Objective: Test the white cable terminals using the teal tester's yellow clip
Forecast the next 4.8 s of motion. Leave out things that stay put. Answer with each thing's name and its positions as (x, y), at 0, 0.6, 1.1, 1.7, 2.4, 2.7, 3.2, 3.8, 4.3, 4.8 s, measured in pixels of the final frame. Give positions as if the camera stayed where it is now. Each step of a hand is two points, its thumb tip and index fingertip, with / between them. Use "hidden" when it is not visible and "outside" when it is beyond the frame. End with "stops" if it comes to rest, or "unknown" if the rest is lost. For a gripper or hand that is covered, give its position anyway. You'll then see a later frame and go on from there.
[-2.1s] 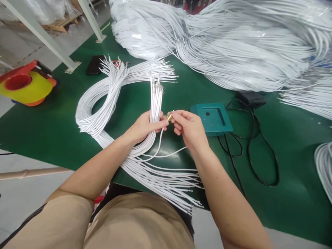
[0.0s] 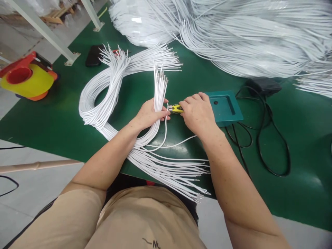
single white cable: (166, 127) (165, 128) (165, 128) (165, 128) (165, 115) (167, 119) (182, 142) stops
single white cable: hidden hidden hidden hidden hidden hidden (176, 109) (171, 128) (166, 128) (167, 128)
left hand: (170, 114)/(168, 103) (170, 114)/(168, 104) (170, 114)/(168, 105) (167, 115)/(166, 108) (168, 106)/(168, 106) (167, 105)/(166, 107) (175, 120)/(173, 115) (175, 115)/(169, 113) (174, 113)/(165, 109) (175, 115)/(167, 110)
right hand: (183, 108)/(180, 108) (178, 107)/(174, 99) (180, 105)/(177, 106) (186, 105)/(181, 105) (159, 131)/(159, 135) (160, 140)/(164, 143) (181, 98)/(180, 102) (172, 102)/(175, 107) (175, 102)/(176, 109) (177, 97)/(175, 109)

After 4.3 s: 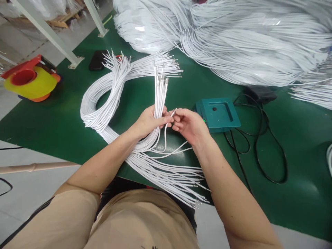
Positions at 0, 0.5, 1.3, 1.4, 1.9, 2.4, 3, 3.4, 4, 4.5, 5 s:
left hand: (174, 119)/(165, 114) (174, 121)/(167, 116) (171, 118)/(171, 108) (170, 118)/(170, 107) (169, 119)/(169, 110) (167, 119)/(168, 109) (169, 117)/(168, 108) (173, 126)/(169, 119) (173, 126)/(167, 119) (172, 120)/(165, 114) (175, 123)/(166, 116)
right hand: (175, 109)/(176, 115) (177, 103)/(175, 115) (176, 110)/(175, 114) (179, 110)/(178, 110) (183, 111)/(181, 112) (194, 108)/(198, 96) (160, 151)/(165, 159) (170, 112)/(173, 113) (173, 107)/(174, 110) (172, 110)/(175, 116) (175, 104)/(178, 118)

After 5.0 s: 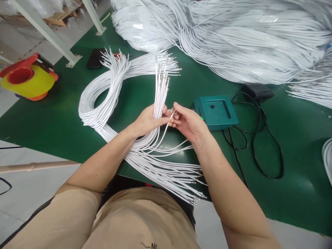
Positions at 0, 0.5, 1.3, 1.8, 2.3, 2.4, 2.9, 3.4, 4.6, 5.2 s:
single white cable: (165, 131) (164, 129) (163, 129) (163, 128) (162, 129) (162, 129) (163, 129) (164, 110) hidden hidden
left hand: (173, 120)/(164, 114) (170, 118)/(163, 111) (170, 117)/(163, 111) (168, 116)/(171, 106) (166, 116)/(166, 107) (166, 117)/(166, 108) (166, 118)/(166, 110) (166, 116)/(165, 103) (171, 119)/(164, 113) (175, 121)/(163, 116)
right hand: (173, 101)/(176, 116) (172, 109)/(170, 109) (174, 101)/(170, 111) (173, 110)/(169, 114) (183, 111)/(179, 111) (184, 110)/(178, 112) (194, 104)/(197, 95) (156, 132)/(156, 135) (168, 108)/(170, 110) (172, 101)/(172, 114)

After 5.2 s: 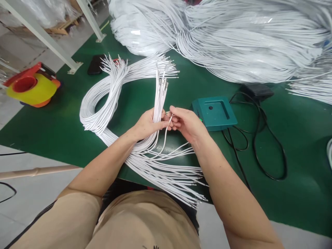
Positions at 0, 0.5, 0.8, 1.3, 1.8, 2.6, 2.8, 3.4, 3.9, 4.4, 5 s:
left hand: (173, 124)/(162, 118) (170, 121)/(167, 109) (168, 121)/(170, 108) (167, 121)/(165, 110) (167, 122)/(164, 112) (165, 118)/(164, 111) (167, 121)/(165, 110) (172, 122)/(163, 118) (172, 123)/(164, 119) (171, 120)/(161, 117) (170, 119)/(161, 115)
right hand: (170, 104)/(170, 116) (171, 107)/(169, 112) (172, 111)/(170, 117) (183, 113)/(178, 113) (182, 111)/(179, 110) (158, 144)/(165, 150) (167, 127)/(170, 136) (172, 106)/(173, 111) (171, 108)/(173, 111) (171, 105)/(175, 116) (172, 105)/(169, 112)

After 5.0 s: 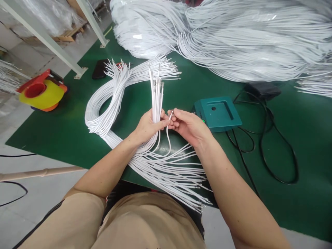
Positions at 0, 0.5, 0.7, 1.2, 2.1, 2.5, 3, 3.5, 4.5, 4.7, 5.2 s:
left hand: (171, 121)/(163, 117) (172, 122)/(173, 112) (172, 123)/(173, 112) (170, 120)/(168, 111) (168, 123)/(167, 115) (167, 120)/(166, 112) (168, 119)/(168, 112) (173, 127)/(165, 122) (173, 122)/(163, 118) (171, 122)/(169, 109) (169, 121)/(168, 110)
right hand: (173, 107)/(170, 114) (173, 116)/(172, 118) (173, 113)/(171, 116) (181, 113)/(177, 112) (190, 108)/(191, 97) (177, 115)/(176, 111) (162, 156)/(167, 161) (170, 111)/(176, 115) (172, 107)/(174, 118) (172, 109)/(171, 115) (178, 114)/(175, 112)

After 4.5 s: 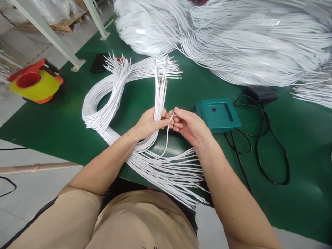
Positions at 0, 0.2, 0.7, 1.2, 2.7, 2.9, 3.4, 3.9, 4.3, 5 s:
left hand: (174, 121)/(164, 117) (172, 120)/(171, 107) (170, 119)/(169, 109) (169, 121)/(167, 111) (174, 126)/(169, 119) (172, 122)/(162, 117) (172, 123)/(164, 118) (171, 120)/(161, 116) (174, 123)/(163, 118) (172, 120)/(173, 107)
right hand: (174, 106)/(175, 117) (174, 107)/(172, 114) (179, 113)/(176, 111) (187, 113)/(180, 115) (173, 109)/(177, 115) (168, 110)/(172, 117) (170, 109)/(174, 114) (171, 110)/(173, 116) (174, 104)/(176, 118) (173, 112)/(171, 117)

